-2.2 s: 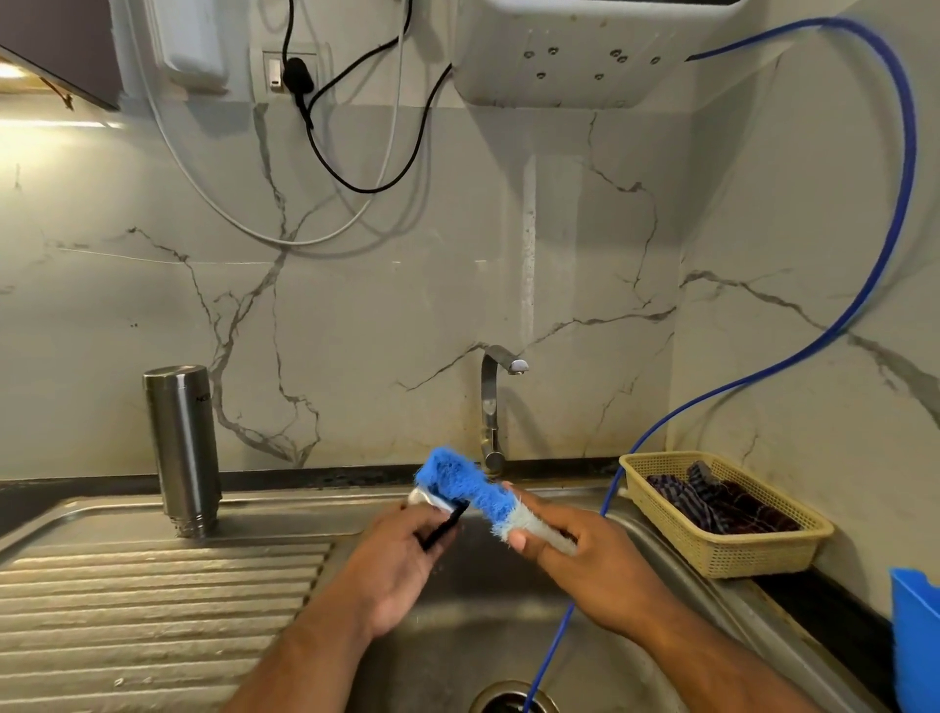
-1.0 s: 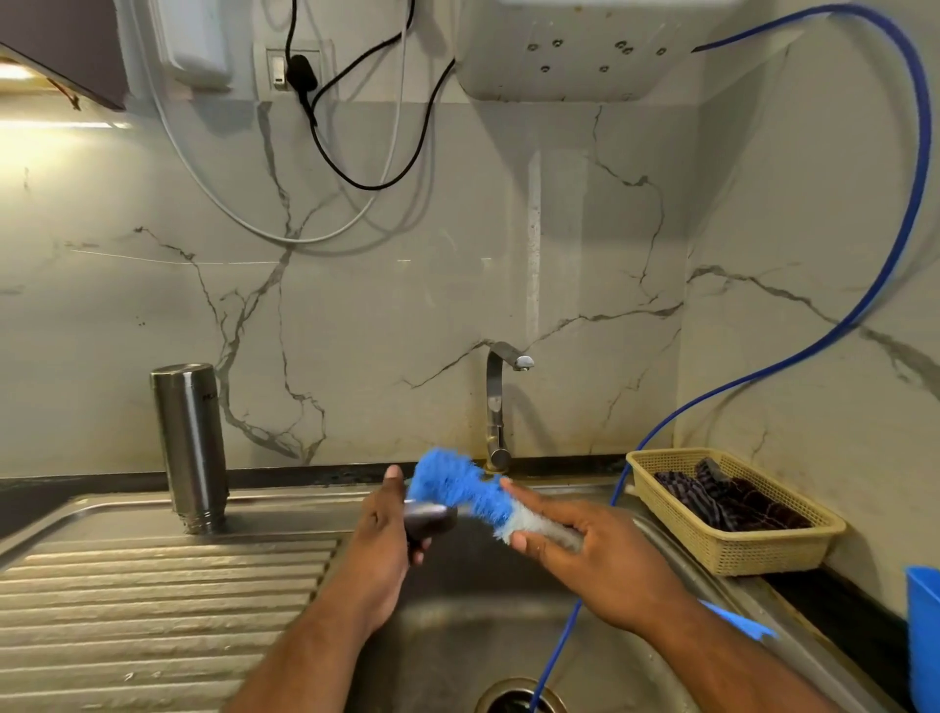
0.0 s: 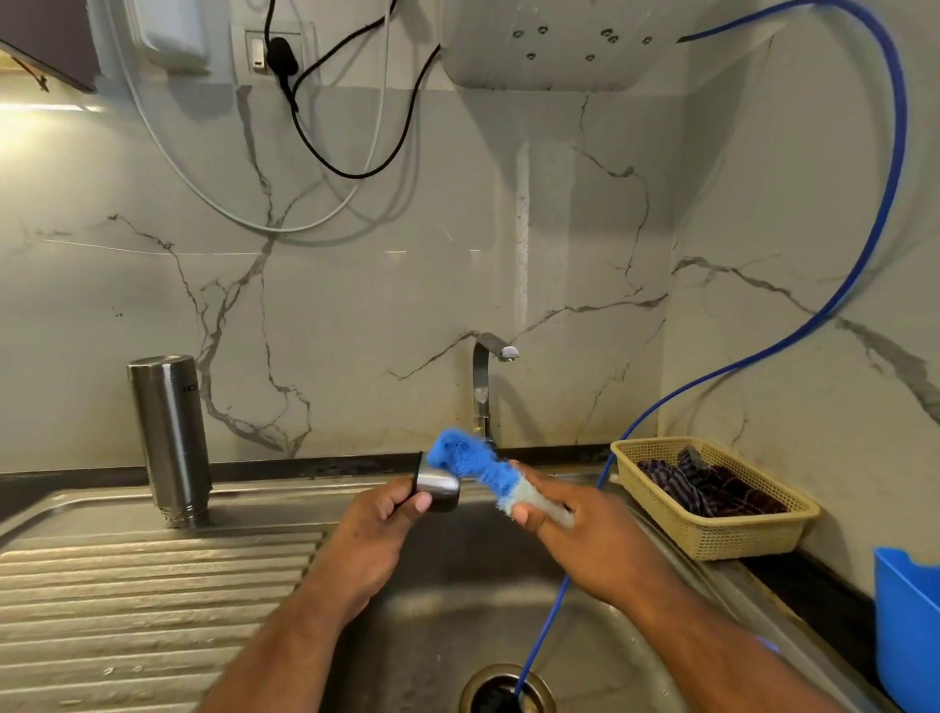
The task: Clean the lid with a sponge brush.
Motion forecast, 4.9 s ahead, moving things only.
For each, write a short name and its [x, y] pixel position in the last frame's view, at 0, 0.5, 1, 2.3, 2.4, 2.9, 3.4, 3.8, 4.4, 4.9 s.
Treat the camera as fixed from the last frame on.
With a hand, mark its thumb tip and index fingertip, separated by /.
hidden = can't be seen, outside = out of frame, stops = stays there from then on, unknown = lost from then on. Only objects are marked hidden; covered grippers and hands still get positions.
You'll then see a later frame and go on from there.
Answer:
small steel lid with black rim: [436, 487] [441, 486] [444, 485] [397, 453] [399, 460] [447, 493] [470, 508] [454, 490] [441, 488] [445, 487]
blue and white sponge brush: [514, 490] [518, 488] [524, 486] [494, 495] [493, 494] [484, 483] [483, 474] [484, 477] [482, 491] [483, 491]
left hand: [428, 492]/[446, 483] [432, 495]/[445, 481] [436, 496]/[448, 482] [382, 460]/[389, 463] [382, 460]/[390, 462] [423, 474]/[437, 465] [453, 480]/[473, 480] [436, 465]/[452, 470] [432, 465]/[451, 466] [429, 470]/[450, 471]
right hand: [510, 502]/[514, 453] [516, 501]/[516, 457] [523, 498]/[524, 460] [497, 514]/[494, 453] [494, 513]/[491, 453] [476, 506]/[470, 447] [480, 498]/[477, 439] [493, 484]/[496, 418] [486, 506]/[480, 439] [488, 504]/[482, 434]

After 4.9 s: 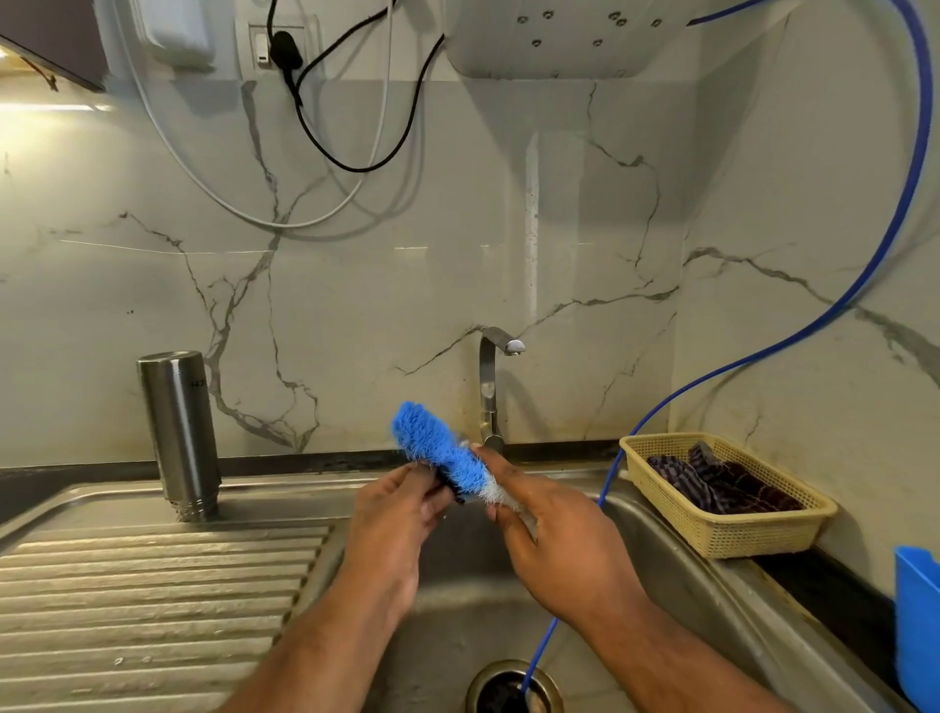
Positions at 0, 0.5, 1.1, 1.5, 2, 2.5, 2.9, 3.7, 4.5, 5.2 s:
small steel lid with black rim: [448, 482] [435, 436] [446, 468] [475, 469] [422, 429] [432, 439] [484, 466] [428, 461] [443, 460] [445, 480]
blue and white sponge brush: [486, 487] [503, 491] [499, 480] [531, 501] [511, 482] [490, 485] [525, 484] [478, 476] [491, 457] [478, 473]
left hand: [432, 465]/[453, 466] [407, 458]/[428, 447] [445, 454]/[462, 459] [444, 466]/[464, 465] [400, 442]/[411, 437] [451, 464]/[443, 443] [480, 481]/[479, 468] [422, 457]/[437, 449] [426, 450]/[441, 444] [437, 460]/[455, 455]
right hand: [492, 500]/[485, 428] [520, 502]/[485, 432] [506, 489]/[497, 414] [526, 515]/[519, 495] [508, 492]/[499, 470] [485, 500]/[472, 474] [503, 498]/[494, 474] [500, 466]/[499, 415] [498, 483]/[533, 404] [500, 462]/[492, 417]

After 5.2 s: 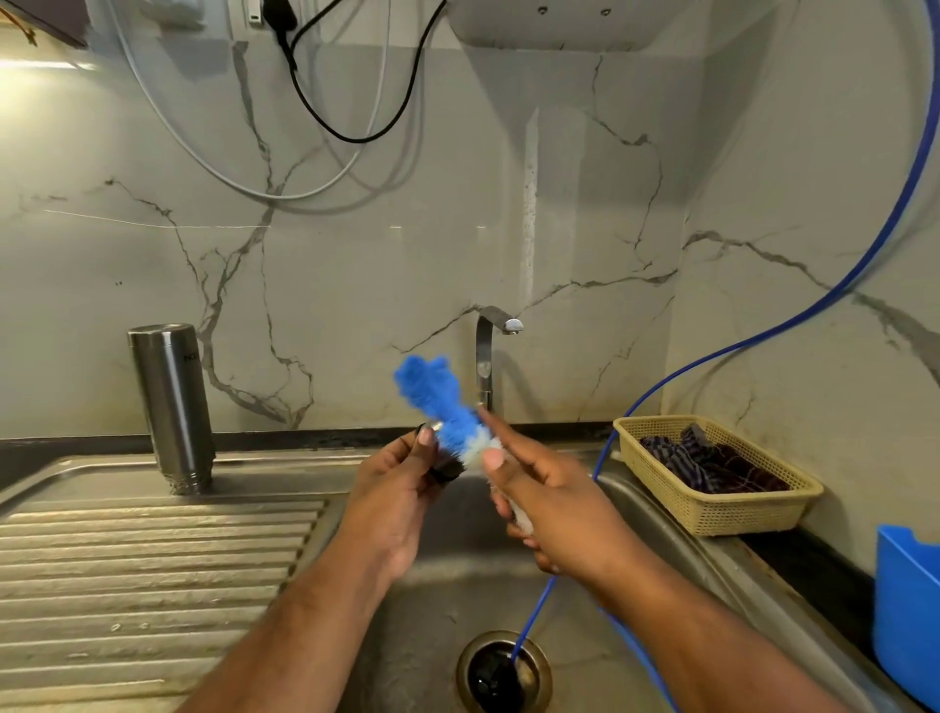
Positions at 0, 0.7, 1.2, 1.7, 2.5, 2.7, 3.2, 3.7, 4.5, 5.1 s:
small steel lid with black rim: [442, 456] [451, 445] [484, 456] [459, 446] [459, 455] [448, 454] [469, 454] [471, 452] [435, 417] [440, 446]
blue and white sponge brush: [476, 448] [489, 439] [520, 428] [515, 458] [507, 444] [484, 455] [509, 450] [527, 458] [494, 449] [466, 458]
left hand: [434, 436]/[452, 432] [449, 443]/[456, 434] [481, 458]/[483, 449] [445, 443]/[448, 438] [438, 442]/[455, 440] [465, 450]/[467, 441] [453, 485]/[460, 474] [448, 481]/[459, 476] [420, 423]/[432, 421] [452, 443]/[464, 446]
right hand: [498, 438]/[491, 393] [502, 443]/[505, 396] [522, 432]/[526, 393] [521, 468]/[524, 419] [509, 453]/[513, 400] [492, 458]/[490, 401] [515, 456]/[519, 405] [536, 465]/[521, 424] [491, 460]/[491, 405] [468, 467]/[477, 394]

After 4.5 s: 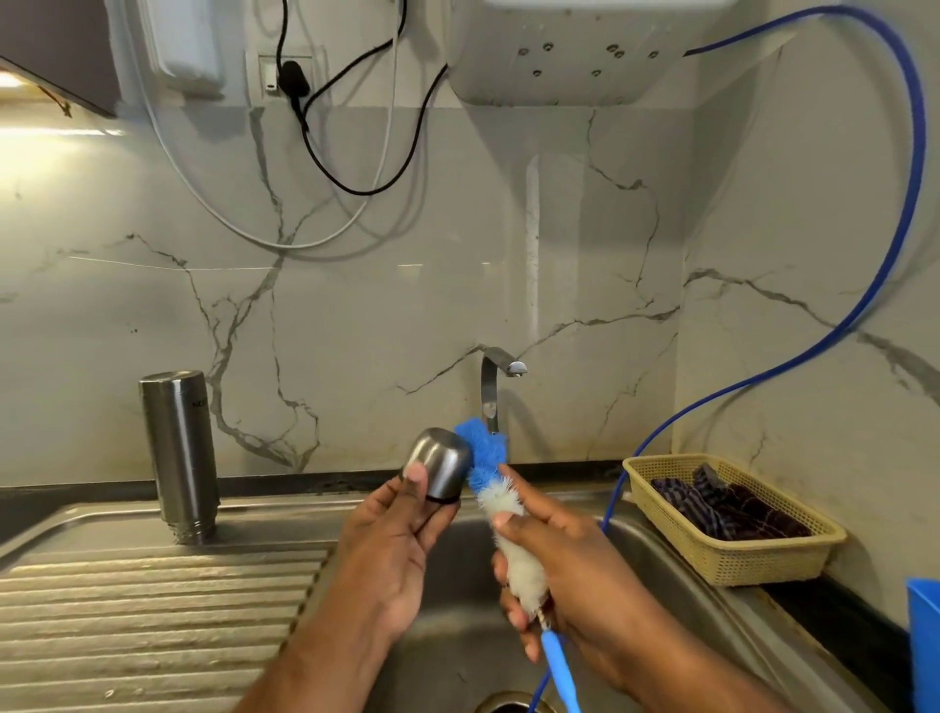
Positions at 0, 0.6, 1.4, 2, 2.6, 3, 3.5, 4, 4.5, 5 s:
small steel lid with black rim: [439, 465] [445, 495] [401, 480] [468, 501] [436, 474] [431, 461] [428, 471] [391, 498] [416, 511] [412, 511]
blue and white sponge brush: [499, 498] [471, 510] [487, 496] [499, 475] [507, 489] [502, 525] [495, 563] [520, 507] [520, 515] [520, 532]
left hand: [424, 472]/[437, 469] [457, 492]/[470, 494] [378, 481]/[394, 471] [435, 481]/[460, 475] [409, 456]/[430, 474] [394, 456]/[417, 456] [407, 459]/[424, 460] [381, 470]/[387, 475] [445, 553]/[408, 472] [405, 470]/[438, 482]
right hand: [497, 511]/[495, 453] [473, 519]/[481, 444] [484, 521]/[466, 464] [508, 482]/[495, 427] [508, 490]/[500, 439] [503, 519]/[487, 479] [500, 574]/[466, 532] [526, 513]/[510, 458] [517, 541]/[513, 459] [517, 548]/[510, 472]

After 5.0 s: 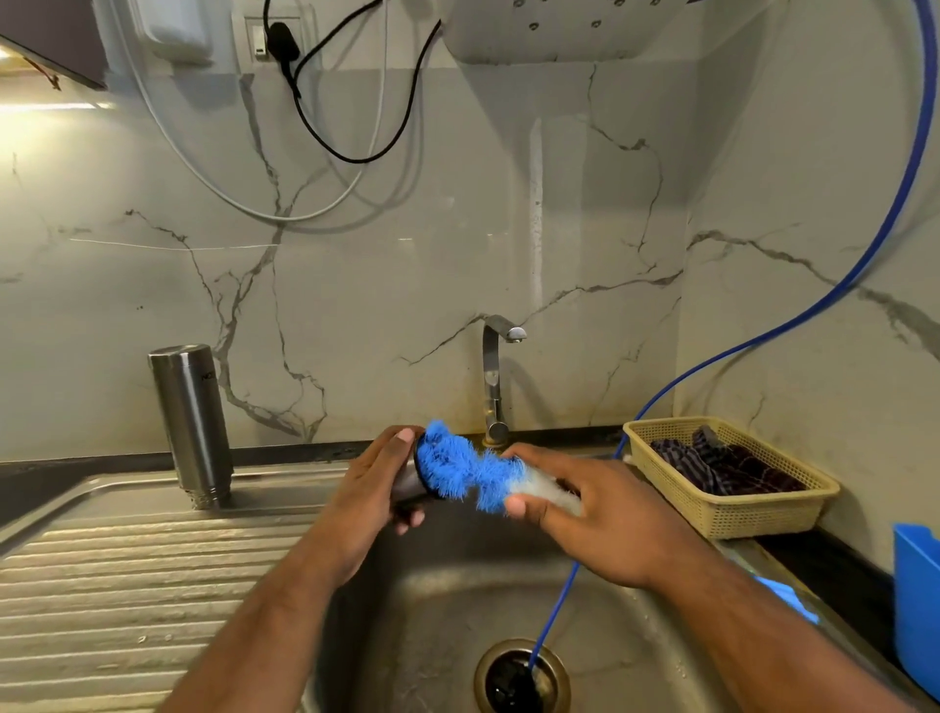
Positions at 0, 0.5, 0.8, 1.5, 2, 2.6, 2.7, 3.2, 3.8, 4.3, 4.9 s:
small steel lid with black rim: [416, 470] [412, 502] [422, 496] [418, 509] [421, 510] [426, 502] [419, 501] [429, 494] [430, 496] [431, 492] [427, 500]
blue and white sponge brush: [519, 487] [494, 492] [491, 511] [485, 515] [488, 516] [492, 507] [484, 506] [497, 504] stops
left hand: [408, 431]/[440, 443] [429, 451]/[440, 488] [437, 451]/[449, 465] [434, 444]/[445, 473] [439, 459]/[450, 476] [438, 460]/[455, 473] [422, 439]/[446, 467] [439, 454]/[456, 461] [434, 466]/[448, 467] [427, 465]/[442, 494] [426, 464]/[449, 513]
right hand: [515, 501]/[509, 432] [482, 511]/[472, 459] [474, 496]/[479, 467] [468, 518]/[471, 486] [471, 513]/[472, 475] [474, 499]/[480, 475] [470, 510]/[467, 466] [479, 498]/[479, 449] [487, 503]/[483, 448] [492, 519]/[483, 464] [486, 518]/[478, 461]

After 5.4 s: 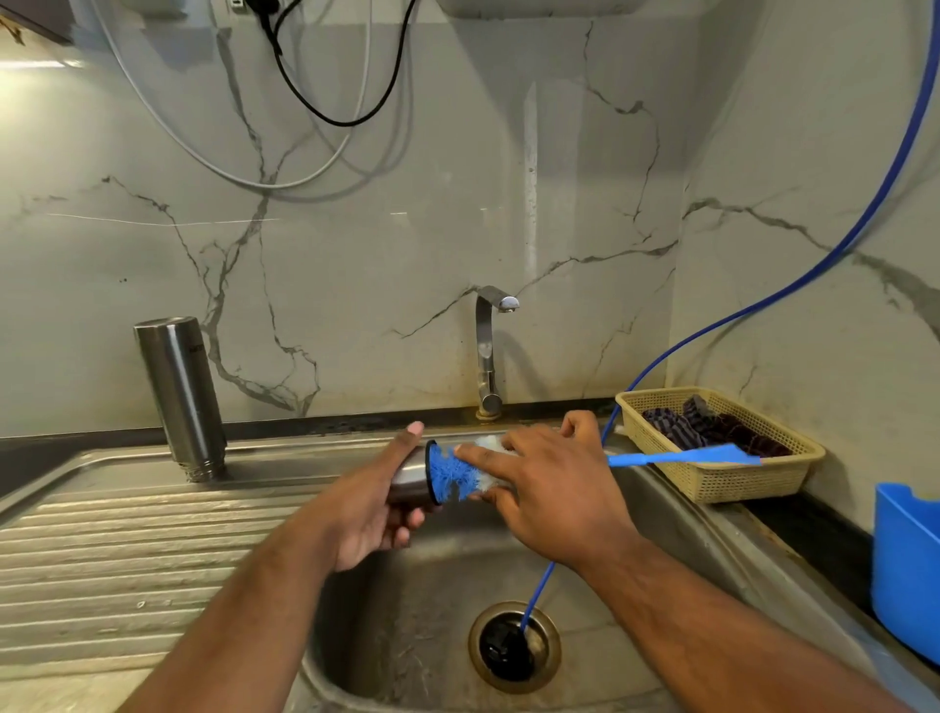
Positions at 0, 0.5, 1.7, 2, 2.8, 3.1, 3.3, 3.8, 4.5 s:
small steel lid with black rim: [413, 475] [422, 470] [398, 459] [410, 521] [412, 518] [407, 456] stops
blue and white sponge brush: [483, 468] [485, 485] [462, 488] [459, 497] [462, 505] [475, 479] [456, 471] [465, 471] [476, 468]
left hand: [426, 433]/[442, 479] [433, 426]/[442, 438] [387, 423]/[407, 446] [427, 453]/[423, 487] [439, 462]/[429, 487] [407, 411]/[420, 432] [377, 403]/[395, 424] [398, 382]/[419, 412] [401, 398]/[420, 417]
right hand: [475, 493]/[461, 437] [466, 484]/[473, 479] [442, 473]/[447, 466] [452, 502]/[442, 466] [453, 500]/[449, 466] [450, 490]/[453, 469] [460, 475]/[445, 417] [459, 469]/[449, 411] [482, 469]/[449, 419]

